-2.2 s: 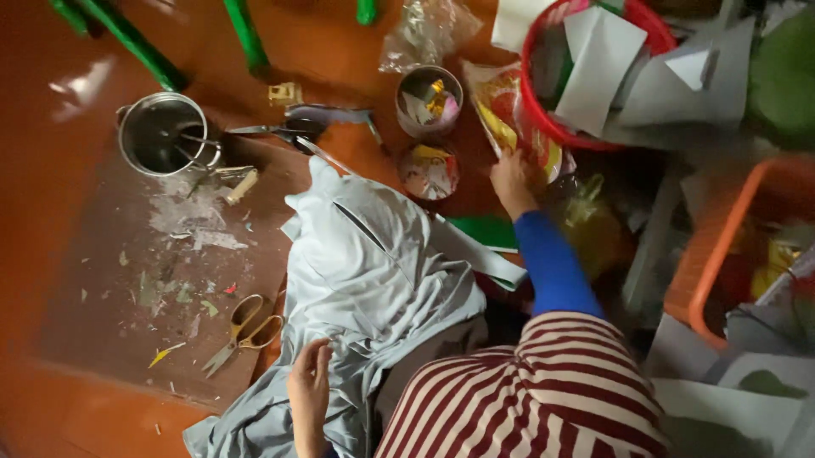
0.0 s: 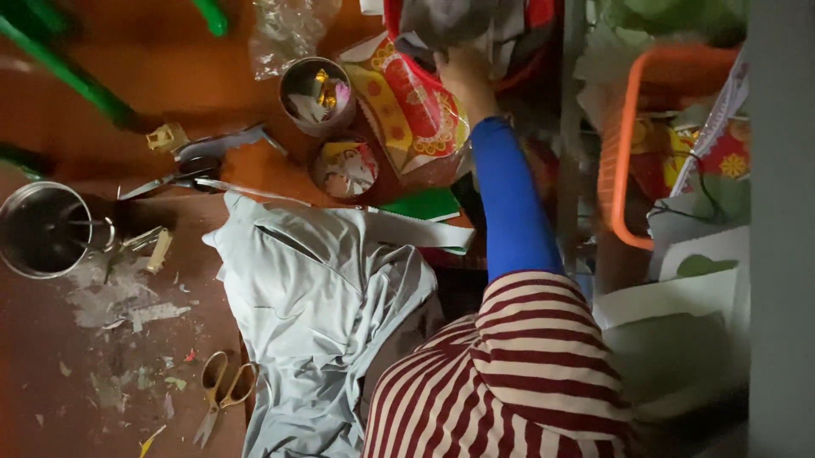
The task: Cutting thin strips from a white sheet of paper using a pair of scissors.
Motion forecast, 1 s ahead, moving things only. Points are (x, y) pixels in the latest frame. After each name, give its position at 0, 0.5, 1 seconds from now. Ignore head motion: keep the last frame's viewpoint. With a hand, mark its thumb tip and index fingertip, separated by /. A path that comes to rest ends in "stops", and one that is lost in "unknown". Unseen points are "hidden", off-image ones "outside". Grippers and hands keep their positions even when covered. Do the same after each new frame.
red plastic basket: (471, 28) (468, 25) (481, 3)
bunch of white-grey paper sheets: (461, 25) (455, 22) outside
right hand: (436, 48)/(445, 53) (427, 73)/(434, 60) (467, 68)/(466, 56)

